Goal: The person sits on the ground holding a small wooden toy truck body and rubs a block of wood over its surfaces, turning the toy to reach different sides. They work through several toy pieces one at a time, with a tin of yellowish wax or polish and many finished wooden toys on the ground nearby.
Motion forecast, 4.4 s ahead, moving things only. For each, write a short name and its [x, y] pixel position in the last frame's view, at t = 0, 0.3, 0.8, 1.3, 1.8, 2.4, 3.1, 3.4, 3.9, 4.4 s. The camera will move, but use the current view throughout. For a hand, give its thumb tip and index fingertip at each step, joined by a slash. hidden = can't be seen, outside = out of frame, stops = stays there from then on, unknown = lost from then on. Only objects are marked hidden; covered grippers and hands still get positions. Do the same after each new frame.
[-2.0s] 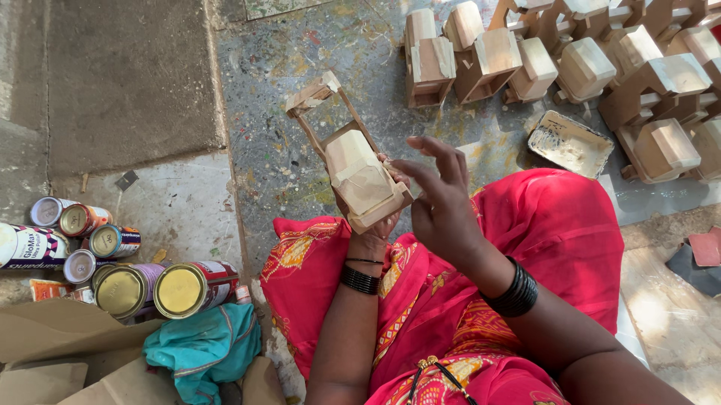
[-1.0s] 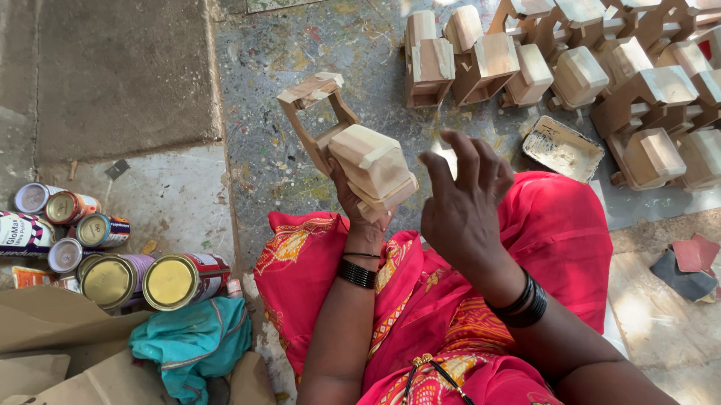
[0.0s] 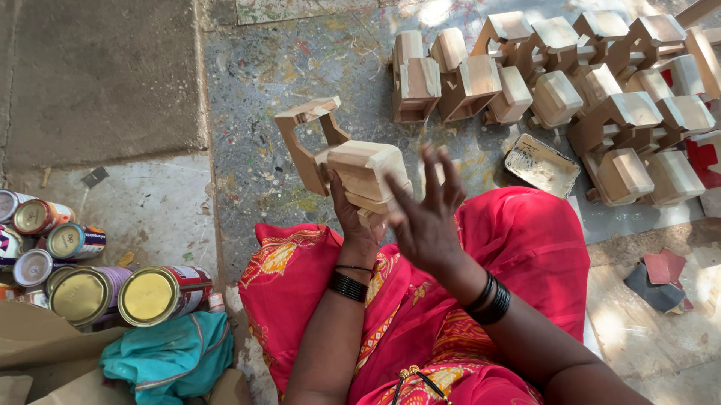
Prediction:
unpainted wooden toy truck body: [347, 161] [333, 164] [337, 162] [345, 160] [375, 155] [384, 143] stops
left hand: [328, 176]/[354, 153] [320, 178]/[341, 155] [327, 173]/[343, 156] [336, 173]/[353, 159] [363, 166]/[384, 153] [379, 156]/[398, 147] stops
right hand: [389, 210]/[384, 168] [455, 163]/[459, 142] [554, 183]/[541, 160] [555, 162]/[549, 148] [540, 154]/[540, 134] [475, 190]/[443, 176] [478, 188]/[445, 181] [479, 178]/[455, 153] [482, 175]/[447, 168] [476, 186]/[442, 180]

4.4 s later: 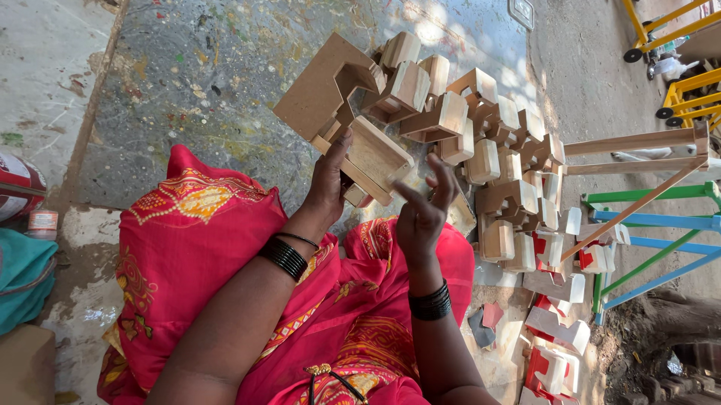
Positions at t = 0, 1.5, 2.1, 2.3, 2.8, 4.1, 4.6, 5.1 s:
unpainted wooden toy truck body: [348, 125] [353, 125] [352, 123] [349, 120] [349, 125] [340, 123] [341, 123] [330, 125]
left hand: [344, 136]/[358, 138] [344, 132]/[369, 135] [344, 131]/[369, 131] [340, 128]/[369, 130] [328, 125]/[370, 128] [328, 130]/[355, 134] [330, 131]/[361, 136] [306, 129]/[340, 123]
right hand: [416, 206]/[393, 187] [436, 191]/[408, 166] [414, 212]/[393, 188] [427, 212]/[413, 191] [413, 201]/[389, 175] [421, 187]/[390, 178] [405, 219]/[377, 195] [418, 216]/[404, 198]

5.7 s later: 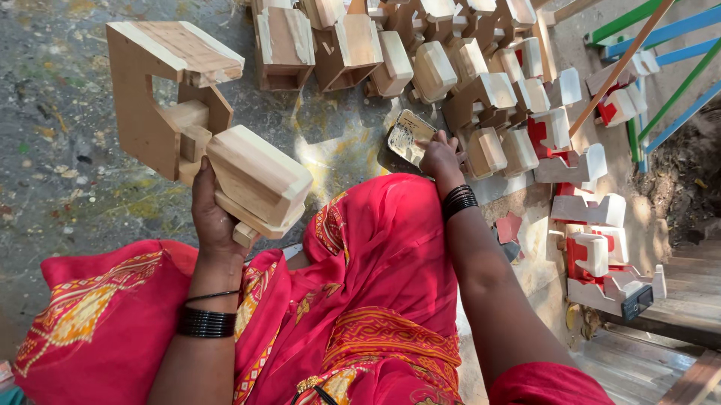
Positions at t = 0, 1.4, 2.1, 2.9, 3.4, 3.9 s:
unpainted wooden toy truck body: [212, 137] [182, 130] stops
left hand: [202, 162]/[231, 145] [190, 159]/[220, 129] [190, 157]/[211, 129] [186, 161]/[212, 132] stops
right hand: [428, 161]/[410, 139] [321, 205]/[298, 173] [319, 205]/[289, 155] [310, 190]/[288, 155] [312, 186]/[288, 158] [309, 212]/[293, 181]

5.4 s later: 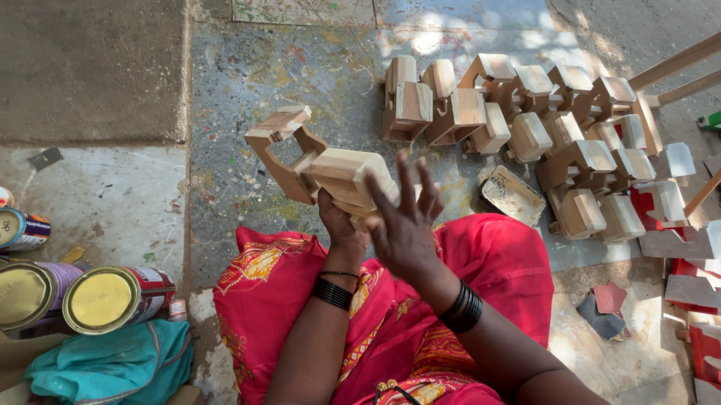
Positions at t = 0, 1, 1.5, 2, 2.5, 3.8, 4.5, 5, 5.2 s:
unpainted wooden toy truck body: [321, 166] [322, 168] [333, 168] stops
left hand: [323, 183]/[342, 163] [322, 182]/[343, 162] [323, 181]/[355, 166] [330, 179]/[368, 165] [323, 186]/[343, 170] [337, 179]/[375, 167] [324, 186]/[378, 169] [320, 186]/[372, 165] [319, 185]/[371, 166]
right hand: [368, 217]/[369, 175] [400, 193]/[394, 157] [399, 209]/[386, 190] [446, 197]/[399, 189] [400, 228]/[398, 195] [423, 229]/[386, 215] [445, 227]/[396, 218] [436, 257]/[403, 220] [400, 263]/[391, 215]

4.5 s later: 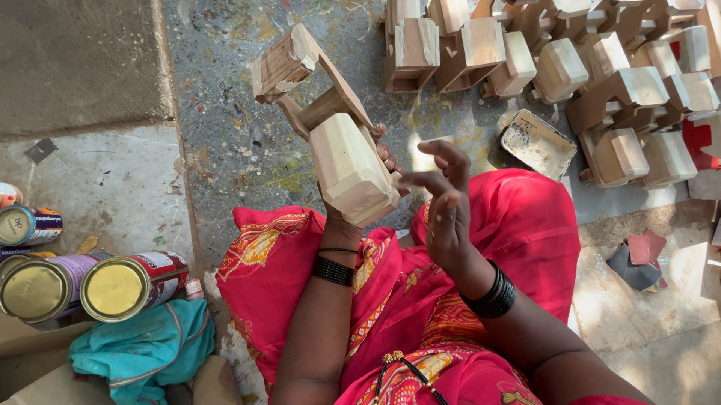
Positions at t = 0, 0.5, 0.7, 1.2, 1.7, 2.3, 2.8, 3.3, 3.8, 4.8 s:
unpainted wooden toy truck body: [330, 132] [328, 131] [328, 132] [330, 128] [337, 127] [363, 120] [357, 121] [328, 127] [328, 134] [346, 123]
left hand: [320, 156]/[379, 130] [316, 156]/[372, 127] [315, 155]/[371, 128] [324, 151]/[367, 126] [335, 150]/[360, 127] [358, 144]/[380, 129] [354, 146]/[378, 131] [328, 158]/[342, 141] [329, 162]/[344, 151] [346, 152]/[366, 138]
right hand: [450, 199]/[399, 188] [440, 233]/[406, 190] [402, 241]/[392, 185] [391, 213]/[384, 157] [415, 201]/[396, 153] [410, 209]/[394, 170] [434, 183]/[420, 146] [563, 154]/[549, 133] [545, 164]/[527, 142] [447, 183]/[435, 155]

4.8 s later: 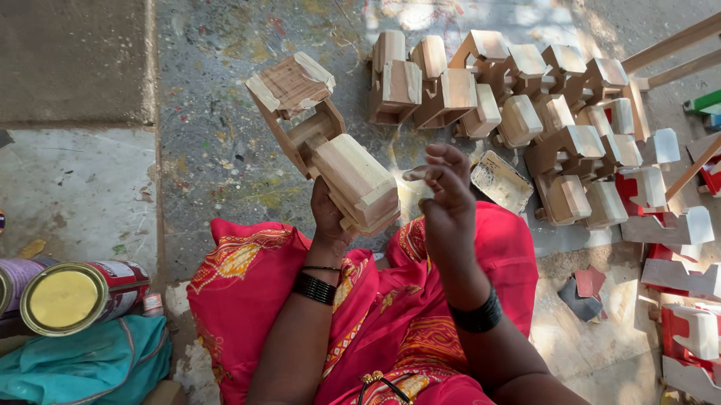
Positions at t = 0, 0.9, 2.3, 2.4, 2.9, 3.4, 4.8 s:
unpainted wooden toy truck body: [329, 146] [329, 143] [319, 148] [315, 149] [304, 149] [309, 148] [316, 150]
left hand: [327, 174]/[347, 162] [327, 168]/[357, 156] [311, 163]/[362, 148] stops
right hand: [425, 208]/[417, 181] [416, 210]/[395, 174] [419, 225]/[395, 180] [410, 232]/[378, 191] [393, 219]/[363, 190] [396, 212]/[364, 197] [405, 219]/[390, 207]

